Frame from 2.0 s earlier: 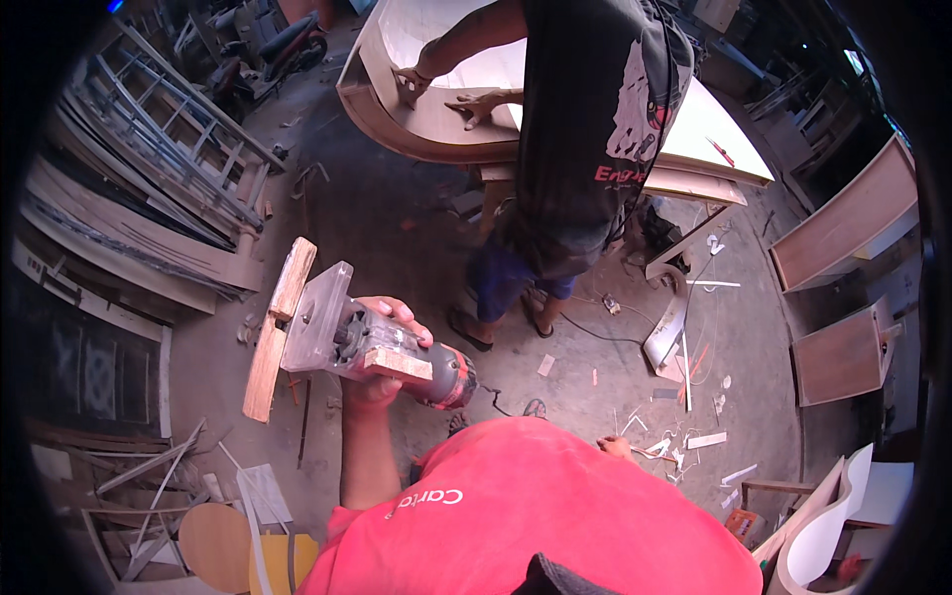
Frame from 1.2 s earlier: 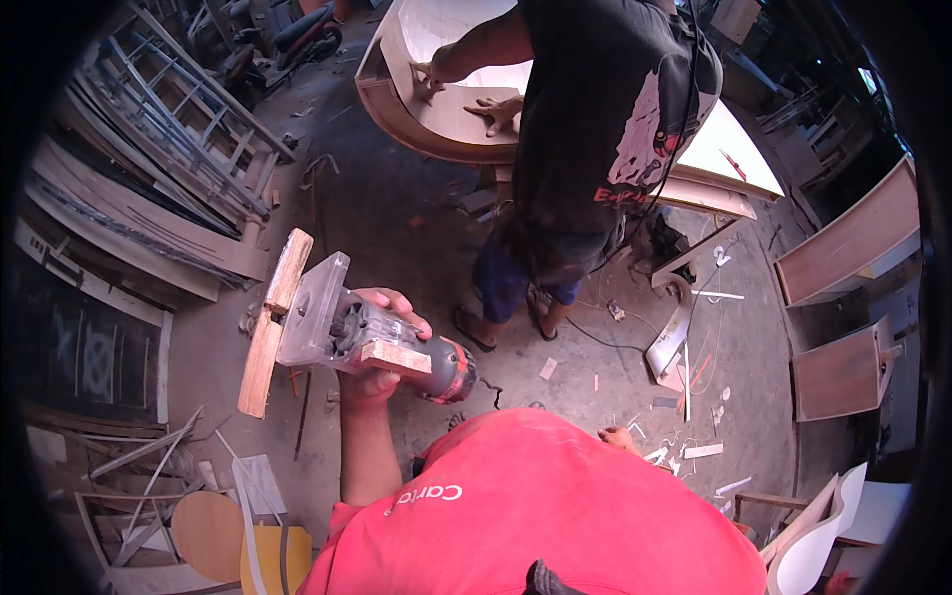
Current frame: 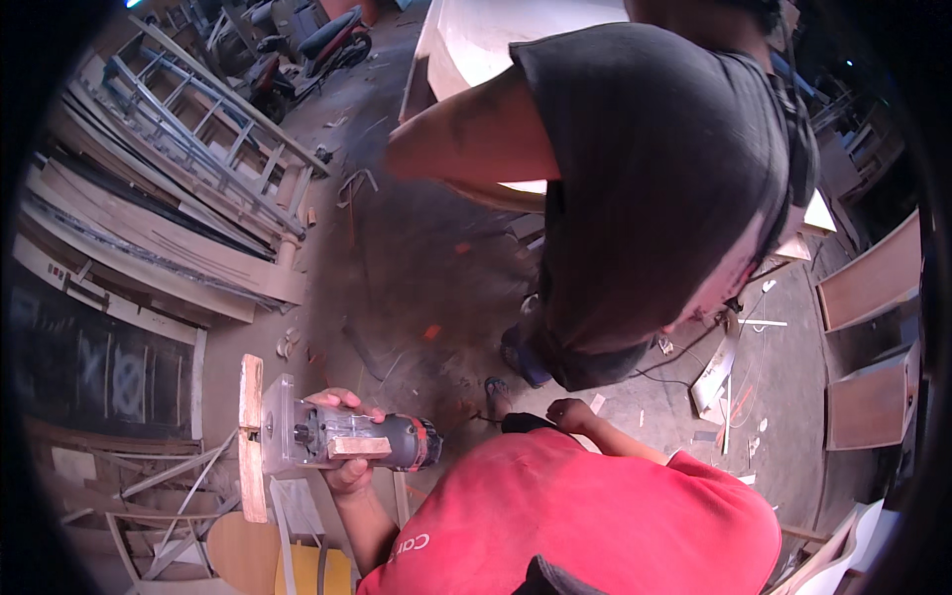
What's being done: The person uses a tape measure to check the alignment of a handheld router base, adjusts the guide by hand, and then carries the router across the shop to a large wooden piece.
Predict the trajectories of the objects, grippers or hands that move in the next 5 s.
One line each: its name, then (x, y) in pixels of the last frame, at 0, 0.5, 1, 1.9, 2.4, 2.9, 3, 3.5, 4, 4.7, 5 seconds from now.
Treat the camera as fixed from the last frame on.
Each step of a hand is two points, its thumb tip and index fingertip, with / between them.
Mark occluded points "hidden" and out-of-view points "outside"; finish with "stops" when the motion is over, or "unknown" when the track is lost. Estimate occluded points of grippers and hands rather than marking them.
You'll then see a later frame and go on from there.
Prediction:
handheld trim router with wooden guide and power cord: (335, 436) (303, 394) (269, 390) (323, 384) (357, 380) (357, 376) (361, 374) (340, 372) (296, 347) (364, 428) (446, 510)
left hand: (365, 472)/(327, 405) (324, 423)/(302, 358) (284, 429)/(280, 360) (351, 431)/(344, 351) (393, 426)/(377, 347) (400, 421)/(384, 343) (402, 419)/(388, 342) (376, 420)/(367, 351) (316, 396)/(324, 337) (370, 481)/(397, 428) (453, 556)/(484, 506)
right hand: (546, 426)/(550, 420) (565, 430)/(573, 430) (532, 463)/(540, 464) (565, 449)/(567, 451) (588, 433)/(588, 435) (596, 431)/(597, 433) (600, 435)/(601, 437) (597, 434)/(597, 437) (528, 475)/(530, 480) (462, 471)/(480, 449) (464, 509)/(465, 479)

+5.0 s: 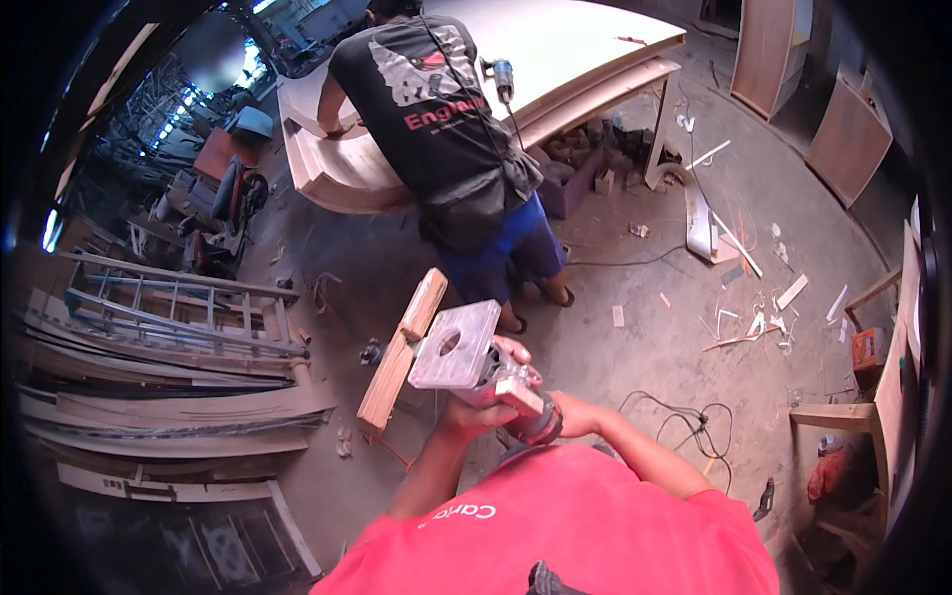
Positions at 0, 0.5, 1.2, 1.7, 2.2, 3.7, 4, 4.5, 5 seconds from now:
handheld trim router with wooden guide and power cord: (479, 369) (621, 323) (723, 203) (714, 221) (835, 297) (830, 265) (835, 291) (835, 340) (857, 493)
left hand: (517, 415)/(508, 348) (648, 370)/(641, 304) (714, 189)/(734, 182) (705, 226)/(737, 221) (826, 325)/(844, 309) (847, 338)/(843, 277) (835, 372)/(866, 323) (814, 392)/(838, 373) (830, 514)/(845, 504)
right hand: (544, 431)/(527, 406) (660, 439)/(665, 438) (686, 490)/(691, 500) (687, 557)/(683, 560) (759, 524)/(765, 514) (817, 324)/(855, 305) (808, 358)/(835, 323) (737, 484)/(752, 482) outside

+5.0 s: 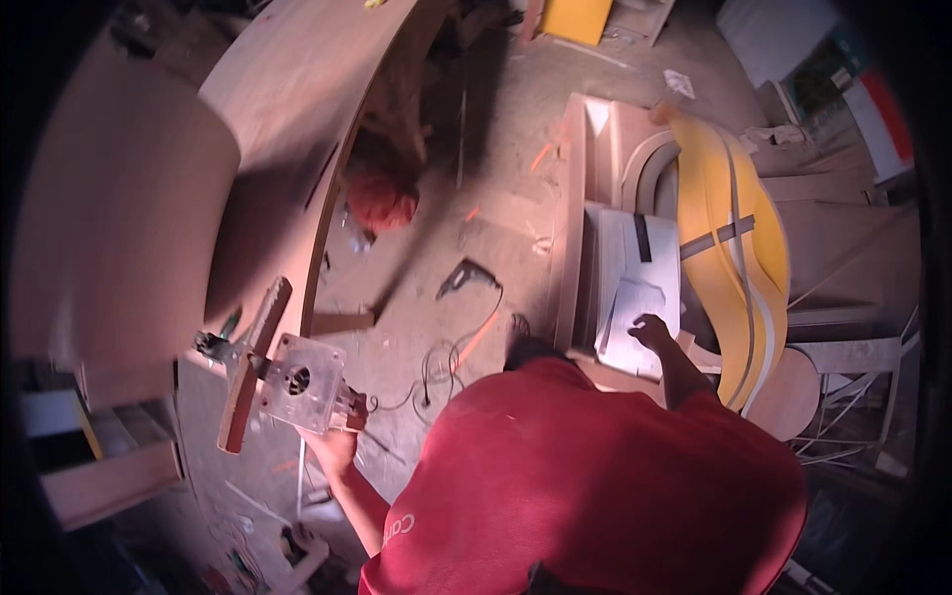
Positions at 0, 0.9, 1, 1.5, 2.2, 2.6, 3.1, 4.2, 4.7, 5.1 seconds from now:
handheld trim router with wooden guide and power cord: (312, 390) (342, 79) (332, 68) (332, 67) (353, 60) (356, 56) (351, 61) (332, 64) stops
yellow tape measure: (375, 3) (375, 3) (375, 3) (375, 3) (370, 25) (372, 30) (372, 18) outside stops
left hand: (360, 401)/(335, 391) (381, 81)/(366, 82) (373, 68)/(359, 71) (370, 51)/(350, 55) (394, 41)/(362, 47) (396, 34)/(375, 45) (381, 42)/(362, 53) (349, 55)/(330, 68) stops
right hand: (625, 332)/(631, 324) (548, 134)/(551, 129) (536, 106)/(538, 101) outside (377, 22)/(355, 27) (383, 33)/(358, 26) (373, 15)/(366, 22) outside stops

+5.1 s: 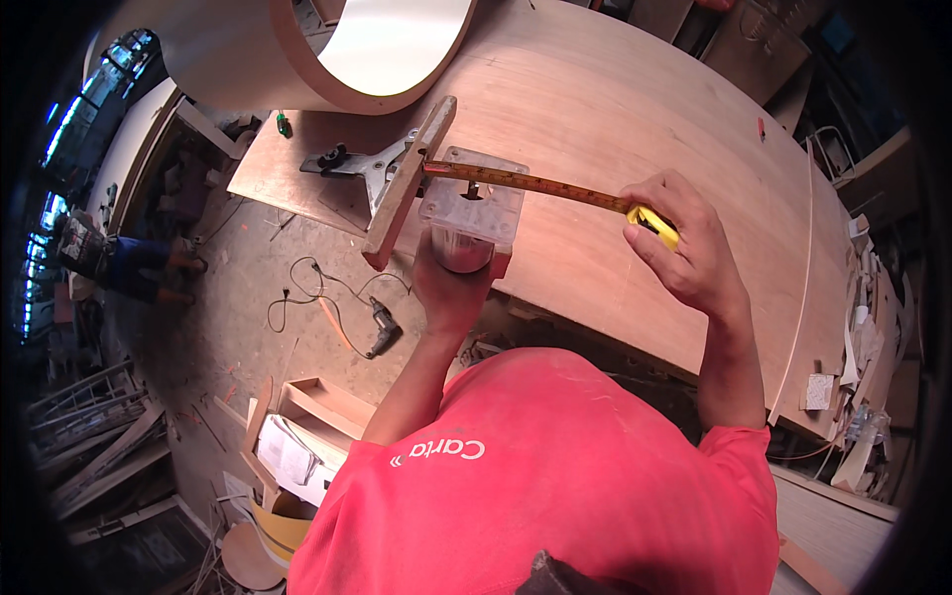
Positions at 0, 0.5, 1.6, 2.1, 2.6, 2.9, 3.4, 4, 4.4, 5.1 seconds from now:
handheld trim router with wooden guide and power cord: (463, 220) (462, 242) (548, 271) (530, 239) (517, 226) (540, 239) (540, 242) (554, 225) (530, 219) (520, 218)
yellow tape measure: (653, 226) (662, 263) (673, 309) (673, 309) (630, 285) (579, 281) (578, 281) (700, 305) (713, 252) (692, 253)
left hand: (489, 254)/(453, 219) (497, 275)/(454, 239) (555, 314)/(524, 249) (549, 285)/(516, 252) (544, 290)/(536, 264) (556, 307)/(552, 277) (549, 313)/(553, 275) (558, 277)/(553, 281) (546, 264)/(517, 242) (532, 260)/(500, 237)
right hand: (633, 229)/(631, 204) (650, 260)/(664, 243) (499, 145)/(529, 166) (680, 136)/(678, 150) (611, 298)/(623, 265) (560, 301)/(576, 256) (556, 296)/(572, 250) (678, 298)/(682, 283) (691, 248)/(694, 223) (668, 246)/(669, 222)

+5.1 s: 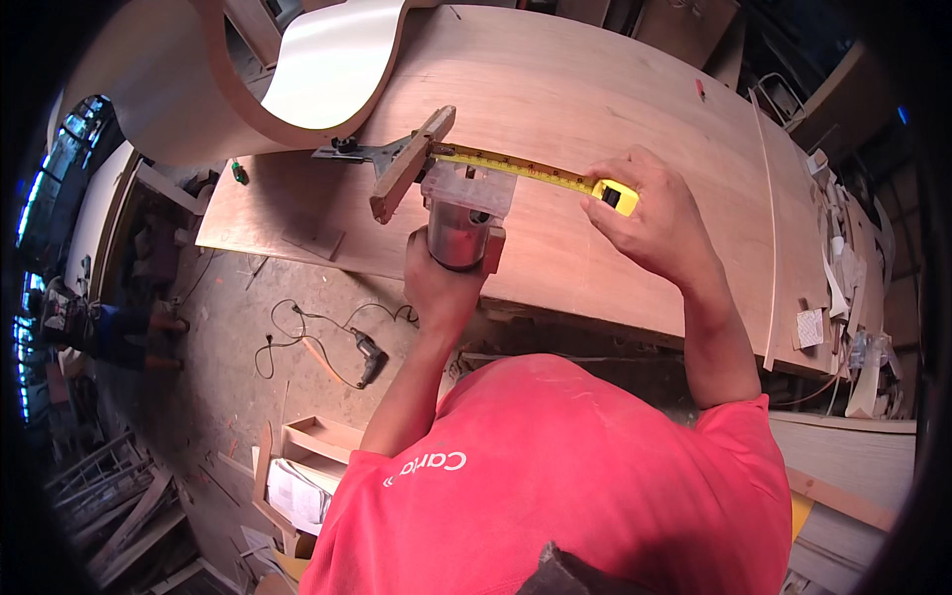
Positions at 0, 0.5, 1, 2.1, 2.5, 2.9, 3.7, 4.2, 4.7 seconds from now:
handheld trim router with wooden guide and power cord: (460, 213) (463, 212) (466, 209) (450, 270) (462, 321) (452, 324) (397, 232) (374, 276) (320, 302)
yellow tape measure: (614, 196) (614, 197) (618, 196) (646, 266) stops
left hand: (479, 250)/(444, 234) (486, 247)/(451, 231) (491, 248)/(456, 228) (468, 339)/(468, 292) (466, 369)/(476, 304) (448, 373)/(456, 309) (452, 313)/(439, 250) (396, 356)/(375, 283) (385, 338)/(346, 319)
right hand: (595, 200)/(595, 179) (596, 202)/(597, 181) (600, 200)/(601, 178) (599, 186)/(603, 179) (511, 185)/(543, 157) (494, 180)/(533, 173) (458, 353)/(424, 298) (407, 377)/(377, 329) (390, 385)/(373, 332)

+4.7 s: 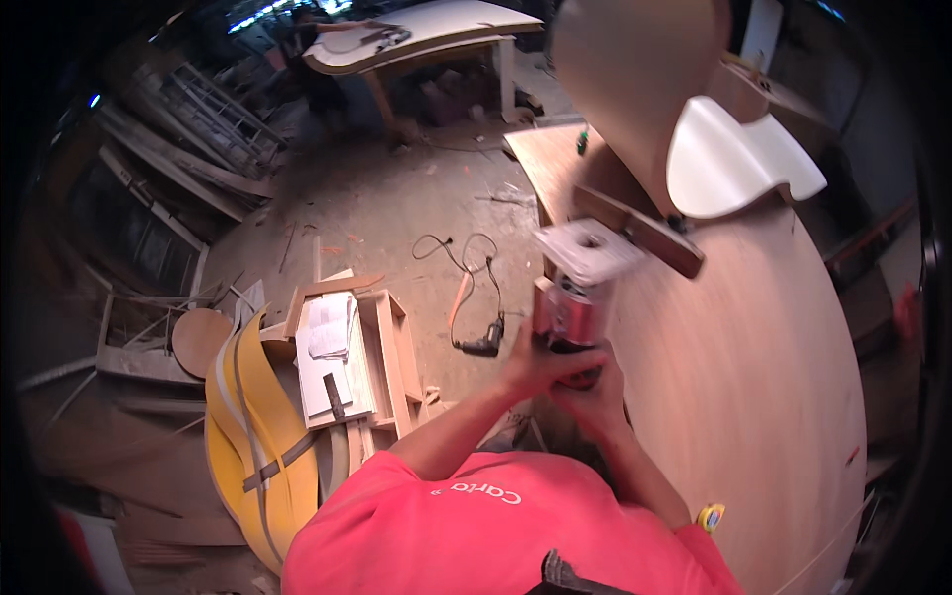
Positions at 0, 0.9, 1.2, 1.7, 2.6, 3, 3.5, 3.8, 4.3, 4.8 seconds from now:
handheld trim router with wooden guide and power cord: (583, 290) (523, 319) (520, 307) (525, 308) (547, 323) (533, 328) (280, 299) (207, 337) (219, 309) (277, 202)
left hand: (594, 360)/(583, 319) (542, 369)/(553, 348) (531, 350)/(535, 329) (532, 349)/(535, 334) (556, 367)/(556, 348) (539, 364)/(549, 342) (264, 326)/(303, 275) (196, 348)/(215, 313) (223, 310)/(232, 293) (288, 204)/(290, 198)
right hand: (545, 383)/(577, 346) (528, 423)/(557, 371) (500, 400)/(533, 365) (497, 396)/(527, 366) (516, 413)/(545, 378) (519, 424)/(545, 371) (543, 450)/(548, 443) (570, 436)/(579, 436) (558, 415)/(567, 419) (475, 207)/(473, 219)

